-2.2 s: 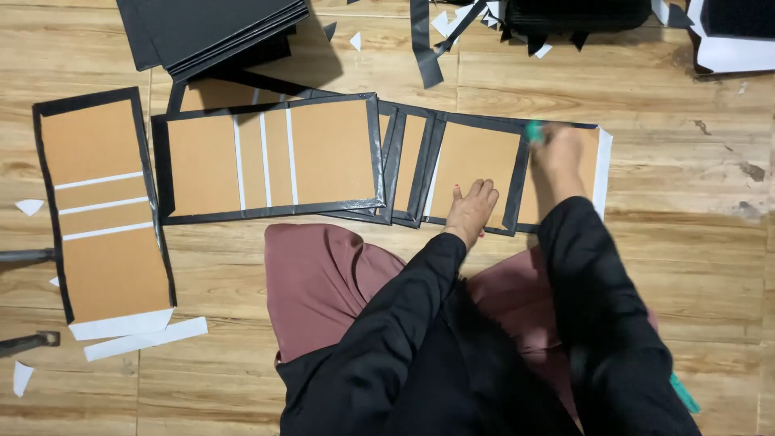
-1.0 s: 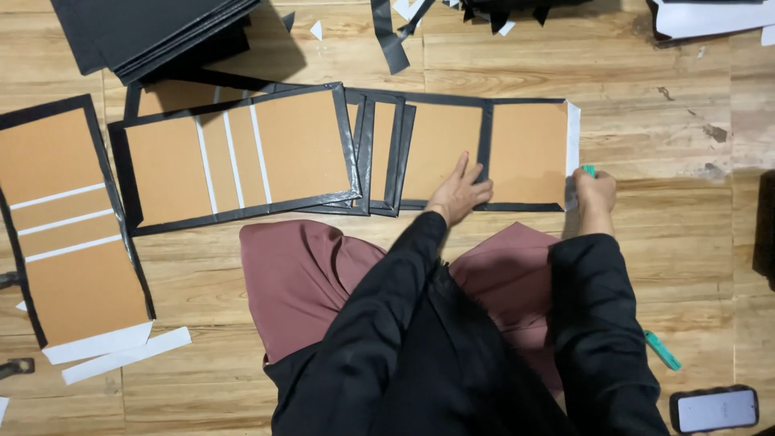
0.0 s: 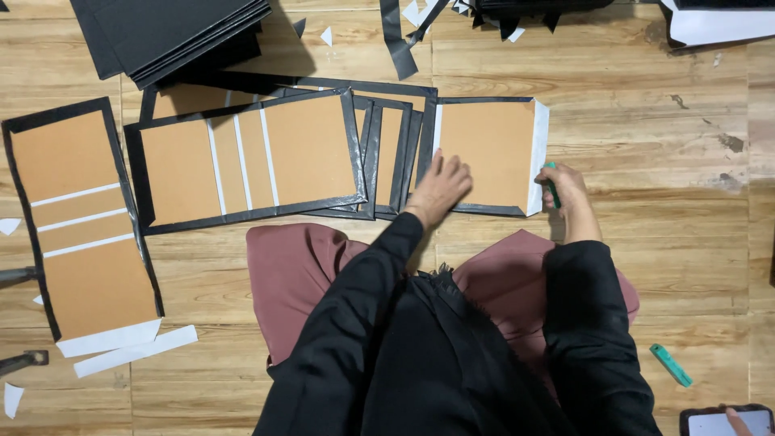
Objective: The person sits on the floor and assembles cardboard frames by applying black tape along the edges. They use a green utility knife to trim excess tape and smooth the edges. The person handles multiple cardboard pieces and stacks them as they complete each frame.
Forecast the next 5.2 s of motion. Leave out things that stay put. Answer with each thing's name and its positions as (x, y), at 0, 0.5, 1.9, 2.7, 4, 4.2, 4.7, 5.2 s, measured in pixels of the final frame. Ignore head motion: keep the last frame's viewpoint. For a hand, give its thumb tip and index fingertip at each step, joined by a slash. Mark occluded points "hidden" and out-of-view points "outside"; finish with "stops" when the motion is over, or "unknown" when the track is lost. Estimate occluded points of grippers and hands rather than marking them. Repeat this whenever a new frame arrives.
green utility knife: (552, 183) (531, 185) (531, 176) (523, 197) (552, 113) (529, 126) (547, 112) (536, 169)
left hand: (456, 193)/(466, 182) (504, 174)/(520, 163) (495, 179)/(517, 168) (494, 179)/(516, 168) (496, 212)/(526, 184) (499, 211)/(525, 187) (501, 212)/(517, 190) (492, 219)/(498, 198)
right hand: (539, 177)/(542, 172) (517, 198)/(527, 168) (528, 184)/(537, 173) (523, 203)/(527, 191) (546, 110)/(559, 102) (526, 129)/(535, 118) (541, 112)/(556, 103) (529, 173)/(548, 169)

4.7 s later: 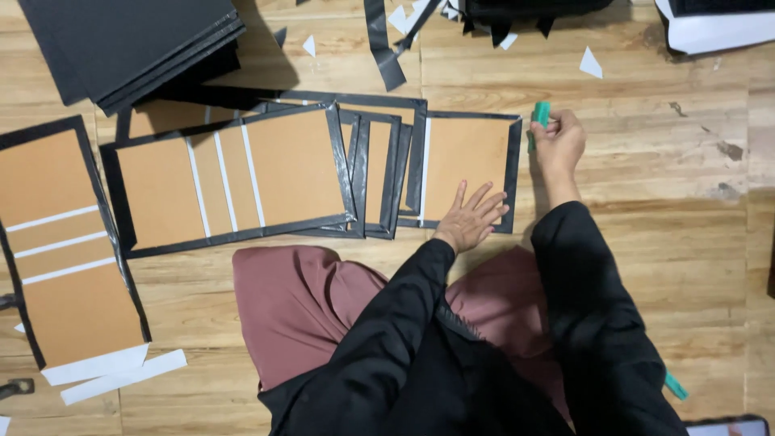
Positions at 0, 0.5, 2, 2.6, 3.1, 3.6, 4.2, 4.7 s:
green utility knife: (539, 122) (528, 183) (535, 219) stops
left hand: (492, 229)/(508, 207) (483, 235)/(489, 214) (463, 287)/(455, 214) (465, 286)/(454, 213) (466, 286)/(455, 213) (468, 285)/(457, 214) (470, 284)/(461, 212) (459, 263)/(456, 211)
right hand: (532, 125)/(547, 115) (520, 189)/(540, 185) (490, 239)/(528, 204) (613, 343)/(627, 336) (657, 343)/(653, 353) (712, 402)/outside (582, 309)/(588, 315) (460, 270)/(462, 263)

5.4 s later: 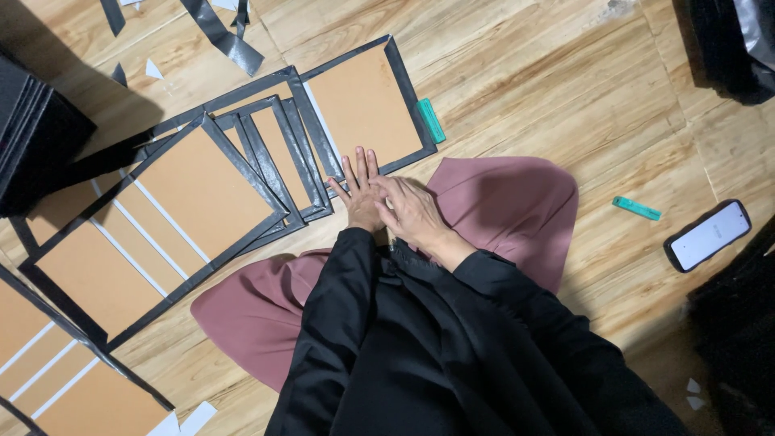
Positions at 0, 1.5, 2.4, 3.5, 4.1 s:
green utility knife: (431, 120) (437, 105) (448, 106) stops
stack of black-edged cardboard panels: (151, 231) (126, 241) (129, 246) (162, 225) (121, 266)
black-edged cardboard panel: (362, 110) (346, 118) (346, 118) (346, 118) (387, 90)
left hand: (391, 196)/(369, 152) (276, 210)/(216, 188) (167, 308)/(168, 301) (196, 264)/(217, 259) (152, 244)/(50, 209)
right hand: (375, 202)/(373, 179) (423, 127)/(433, 111) (167, 147)/(165, 121) (175, 189)/(178, 148) (168, 214)/(127, 167)

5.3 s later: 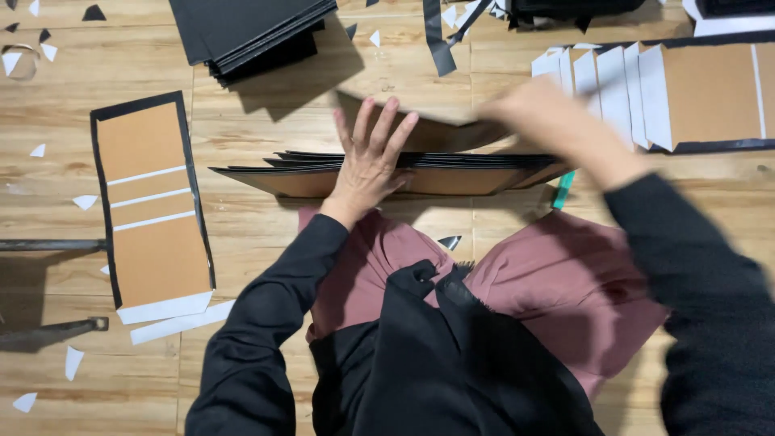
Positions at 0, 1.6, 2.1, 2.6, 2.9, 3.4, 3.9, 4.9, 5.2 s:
stack of black-edged cardboard panels: (394, 173) hidden (306, 43) outside outside outside stops
stack of cardboard panels with white flaps: (690, 94) (690, 94) (690, 94) (690, 94) (690, 94) (690, 94) (681, 106) (668, 136) (679, 141)
cardboard panel with white flap: (727, 94) (727, 94) (727, 94) (727, 94) (727, 94) (727, 94) (769, 69) (771, 88) outside
right hand: (511, 122)/(475, 118) (369, 89)/outside (374, 16)/outside outside outside (556, 60)/(568, 43) (670, 64)/(653, 36) (690, 83)/(651, 64) (702, 138)/(703, 119)

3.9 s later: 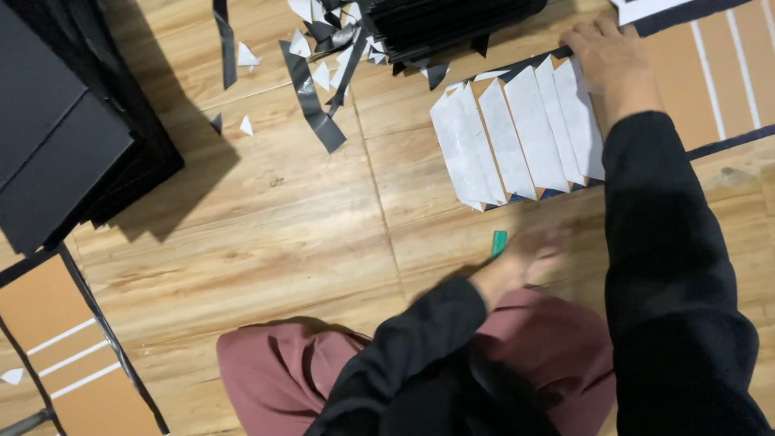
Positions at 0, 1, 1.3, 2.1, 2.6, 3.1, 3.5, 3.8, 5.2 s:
green utility knife: (499, 245) (499, 245) (499, 245) (499, 245) (499, 245) (499, 245) (480, 265) (488, 263) (396, 231)
stack of cardboard panels with white flaps: (618, 111) (605, 159) (613, 179) (469, 206) (403, 169) (465, 173) stops
cardboard panel with white flap: (702, 82) (698, 132) (705, 213) (414, 345) (284, 256) (318, 250) (288, 253) (270, 273) (254, 275)
left hand: (546, 231)/(560, 226) (537, 246)/(536, 246) (503, 253)/(494, 255) (338, 340)/(433, 356) (283, 300)/(282, 290) (331, 283)/(273, 289) (322, 293)/(307, 259) (305, 263)/(306, 258) (352, 271)/(368, 250)
right hand: (591, 74)/(564, 41) (609, 116)/(565, 87) (627, 202)/(626, 174) unknown

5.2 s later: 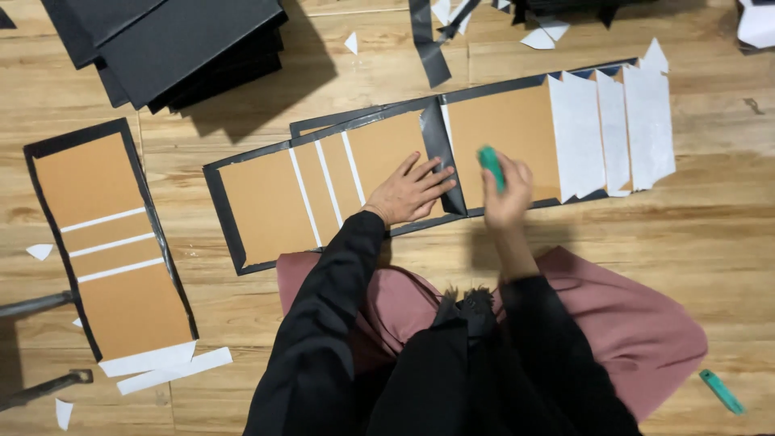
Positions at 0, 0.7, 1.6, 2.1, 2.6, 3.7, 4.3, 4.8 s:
green utility knife: (492, 168) (446, 199) (434, 183) (550, 216) (520, 235) (503, 125) (469, 155) (482, 255)
cardboard panel with white flap: (333, 184) (328, 186) (327, 183) (300, 187) (265, 184) stops
cardboard panel with white flap: (499, 143) (499, 143) (499, 143) (462, 141) (431, 143) (418, 144) (419, 144) (417, 152)
left hand: (434, 201)/(457, 182) (428, 193)/(427, 186) (414, 176)/(434, 151) (398, 214)/(427, 192) (502, 193)/(545, 187) (467, 197)/(486, 174) (459, 188)/(461, 172) (438, 223)/(458, 195)
right hand: (483, 169)/(494, 152) (451, 207)/(454, 193) (446, 188)/(450, 177) (546, 208)/(560, 199) (492, 215)/(497, 211) (494, 129)/(501, 114) (467, 164)/(474, 150) (475, 243)/(484, 233)

